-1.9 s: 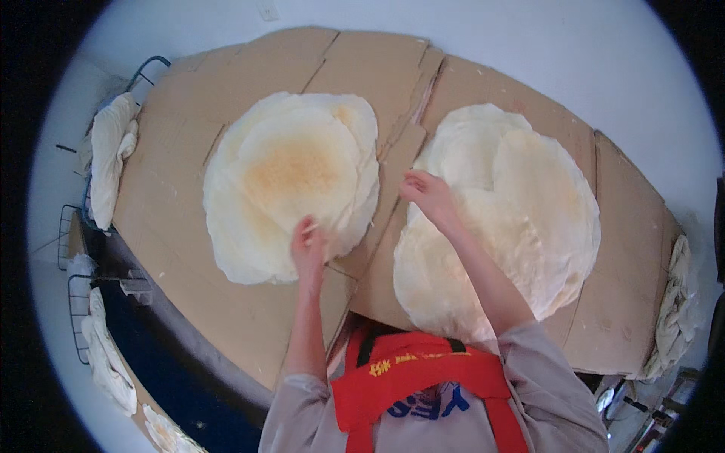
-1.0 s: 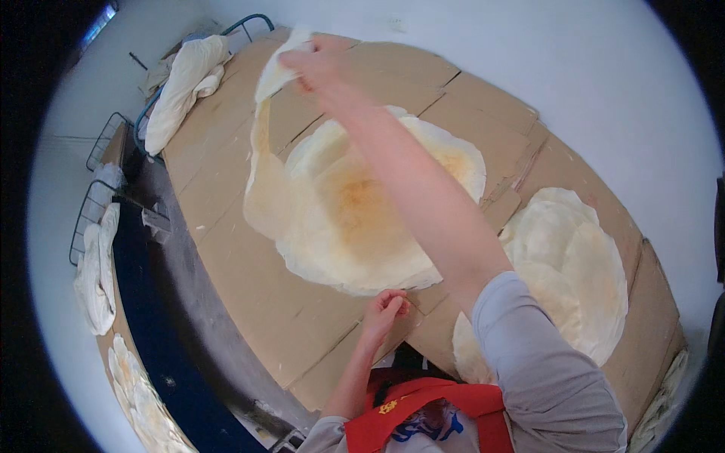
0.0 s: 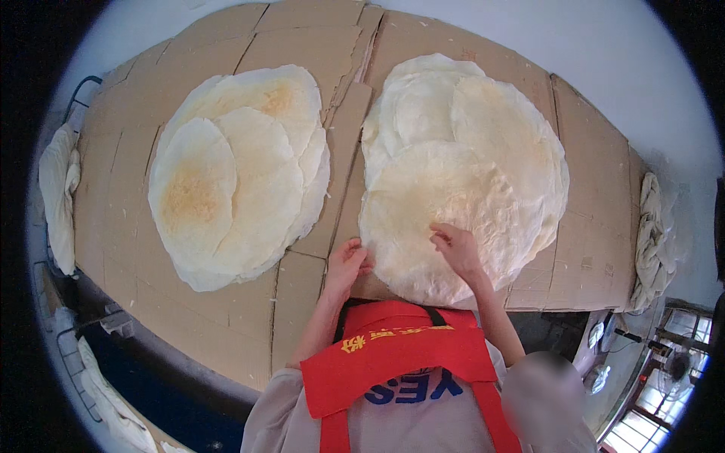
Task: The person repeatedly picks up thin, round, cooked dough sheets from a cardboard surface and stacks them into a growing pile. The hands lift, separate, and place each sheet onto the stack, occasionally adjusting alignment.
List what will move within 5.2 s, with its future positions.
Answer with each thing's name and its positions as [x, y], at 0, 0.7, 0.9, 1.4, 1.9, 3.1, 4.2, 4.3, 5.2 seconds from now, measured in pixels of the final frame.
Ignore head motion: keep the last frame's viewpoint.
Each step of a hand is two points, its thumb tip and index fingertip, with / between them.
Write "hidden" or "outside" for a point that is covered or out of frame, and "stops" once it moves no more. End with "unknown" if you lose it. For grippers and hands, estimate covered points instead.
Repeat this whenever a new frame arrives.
wrinkled pale dough sheet: [436, 221] [442, 218] [458, 216] [451, 217] [456, 222] [480, 217] [372, 104] [281, 94] [233, 180]
thin pale dough sheet: hidden hidden hidden hidden [386, 237] [428, 196] [431, 212] [431, 212] [428, 190]
left hand: [362, 245]/[365, 244] [373, 211]/[377, 213] [391, 212]/[394, 211] [396, 226]/[396, 216] [358, 231]/[354, 221] [366, 164]/[361, 165] [410, 175]/[373, 143] [302, 133]/[276, 116] [359, 164]/[353, 138]
right hand: [435, 239]/[434, 228] [390, 266]/[391, 249] [400, 243]/[411, 215] [393, 236]/[398, 214] [437, 217]/[428, 209] [520, 213]/[506, 201] [449, 18]/outside outside [450, 154]/[463, 144]

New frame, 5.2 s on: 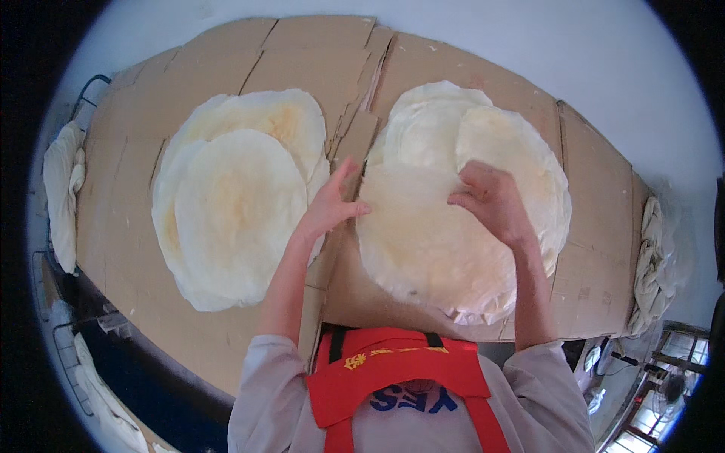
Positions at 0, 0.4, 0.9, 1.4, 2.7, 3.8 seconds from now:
thin pale dough sheet: [431, 232] [249, 86] [225, 168] stops
cream round dough sheet: [510, 153] [510, 153] [510, 153] [541, 180] [492, 260] [544, 263]
left hand: [363, 200]/[359, 173] [169, 116]/[169, 97] [222, 203]/[209, 172] [239, 251]/[237, 230] [410, 250]/[420, 245] [372, 255]/[372, 245]
right hand: [454, 198]/[468, 188] [355, 58]/[337, 43] [461, 231]/[464, 214] [484, 216]/[490, 203] [446, 274]/[454, 247] [588, 244]/[582, 241]

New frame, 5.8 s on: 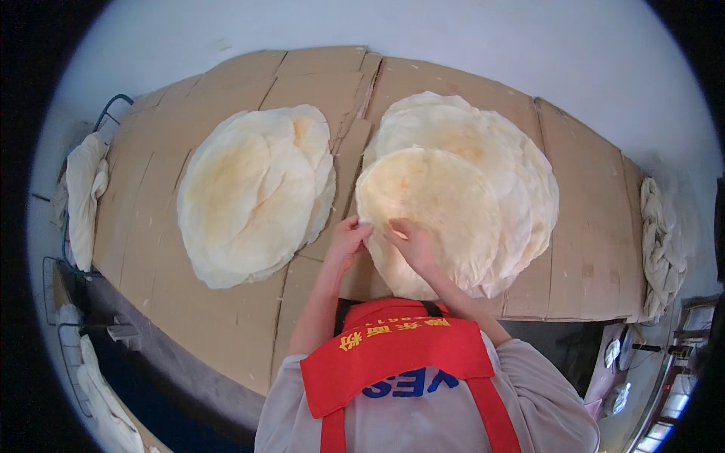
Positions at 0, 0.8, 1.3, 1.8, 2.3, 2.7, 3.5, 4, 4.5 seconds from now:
thin lightly toasted dough sheet: [431, 215] [460, 207] [571, 226] [330, 91] [269, 170] stops
dough sheet with orange speckles: hidden [383, 217] [417, 218] [406, 215] [412, 219] [419, 213] [432, 205] [488, 196] [628, 200]
pale golden dough sheet: hidden hidden hidden hidden hidden hidden [372, 235] [389, 200] [415, 219]
left hand: [371, 225]/[375, 223] [351, 240]/[349, 234] [356, 240]/[353, 237] [367, 262]/[365, 239] [364, 254]/[368, 246] [375, 245]/[377, 238] [363, 229]/[363, 227] [356, 218]/[351, 214] [342, 222]/[352, 221]
right hand: [388, 232]/[392, 221] [496, 207]/[493, 208] [634, 201]/[632, 200] [380, 17]/[374, 24] [365, 176]/[371, 165] [383, 250]/[389, 239] [413, 236]/[414, 223] [534, 210]/[528, 205] [627, 189]/[628, 185]

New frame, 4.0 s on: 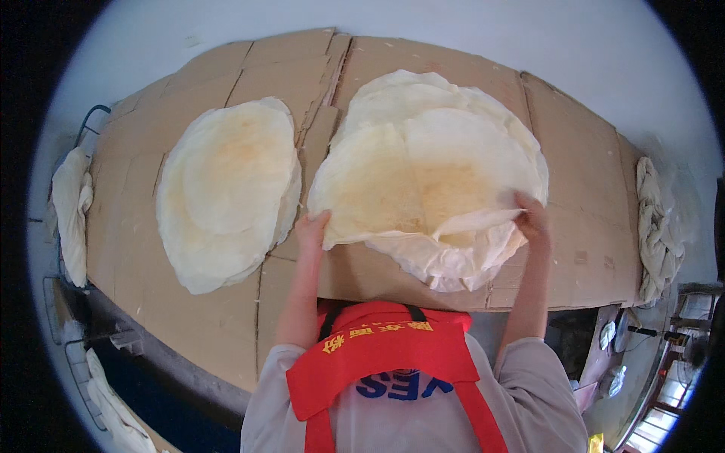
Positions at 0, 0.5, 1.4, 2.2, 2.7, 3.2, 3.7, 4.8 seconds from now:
dough sheet with orange speckles: [470, 181] [625, 190] hidden hidden hidden hidden hidden hidden
pale golden dough sheet: [362, 190] [392, 209] [417, 191] [613, 188] [416, 215] [254, 142] [202, 99] [115, 99]
dough sheet with toasted patches: hidden hidden [342, 216] [384, 218] [347, 213] hidden hidden [176, 174]
left hand: [329, 212]/[324, 206] [314, 217]/[326, 214] [328, 228]/[328, 228] [336, 229]/[338, 224] [331, 238]/[332, 227] [191, 124]/[209, 94] [70, 128]/[85, 90] [74, 162]/[74, 154]
right hand: [520, 196]/[514, 190] [624, 178]/[625, 173] [447, 186]/[455, 187] [642, 138]/[643, 134] [373, 288]/[362, 261] [441, 199]/[446, 164] [354, 50]/outside [172, 53]/[170, 38]

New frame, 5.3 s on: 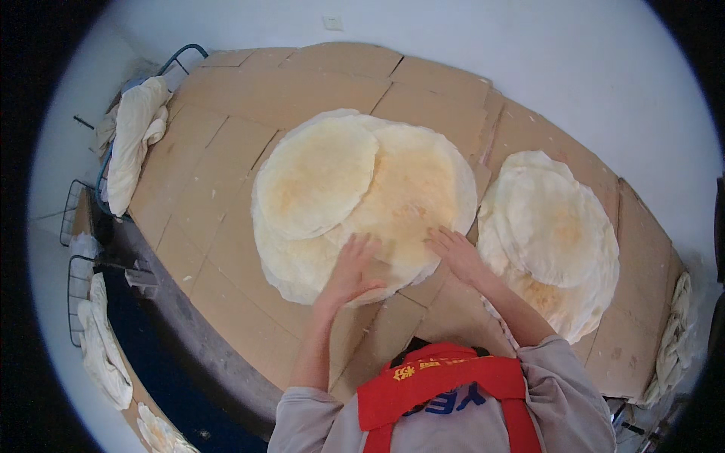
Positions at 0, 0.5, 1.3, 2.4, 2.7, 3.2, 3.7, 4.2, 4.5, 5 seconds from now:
dough sheet with toasted patches: [402, 210] [466, 232] [333, 226] [350, 234] stops
round dough sheet with golden center: [555, 226] [555, 226] [555, 226] [574, 177] [585, 194] [531, 266] [531, 258] [533, 254] [519, 258] [621, 242]
thin cream dough sheet: hidden hidden hidden hidden hidden hidden hidden [477, 291] [491, 284] [513, 272]
left hand: [381, 285]/[376, 241] [410, 250]/[413, 234] [270, 212]/[267, 213] [422, 293]/[424, 282] [479, 270]/[483, 264] [495, 292]/[497, 281] [503, 289]/[500, 276] [469, 281]/[458, 260] [493, 291]/[478, 261] [480, 300]/[468, 273]
right hand: [447, 261]/[431, 242] [511, 213]/[507, 197] [572, 272]/[570, 272] [608, 193]/[607, 184] [651, 213]/[645, 205] [508, 306]/[519, 284] [511, 295]/[507, 293] [548, 267]/[549, 263] [495, 269]/[497, 266] [671, 237]/[671, 242]

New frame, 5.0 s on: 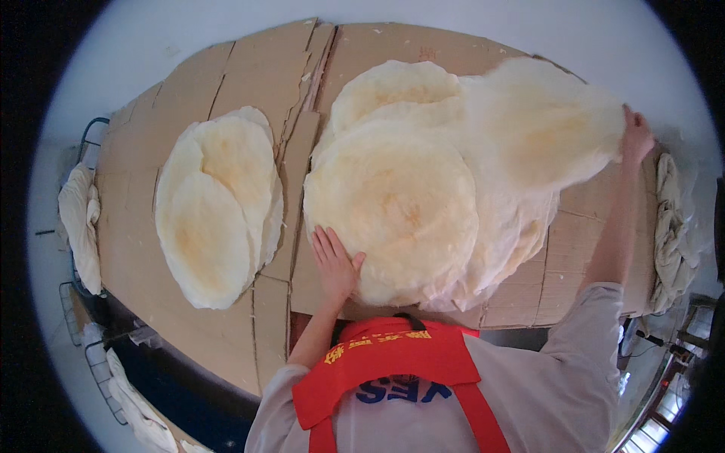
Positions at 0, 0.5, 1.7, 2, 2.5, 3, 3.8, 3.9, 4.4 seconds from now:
round dough sheet with golden center: [544, 127] [438, 145] [479, 118] [445, 201] [332, 181] [216, 220] stops
thin cream dough sheet: [391, 210] [363, 236] [396, 247] [396, 247] [396, 247] [396, 247] [383, 215] [386, 215] [389, 219]
left hand: [361, 253]/[328, 231] [316, 237]/[308, 229] [353, 210]/[374, 206] [345, 215]/[375, 213] [245, 183]/[245, 164] [200, 309]/[202, 298] [323, 252]/[331, 246] [319, 246]/[332, 241] [327, 235]/[337, 231]
right hand: [619, 104]/[623, 112] [386, 200]/[381, 186] [603, 85]/[595, 58] [519, 217]/[520, 205] [433, 188]/[433, 165] [388, 160]/[385, 159] [344, 278]/[346, 244] [341, 275]/[345, 241] [343, 263]/[349, 239]

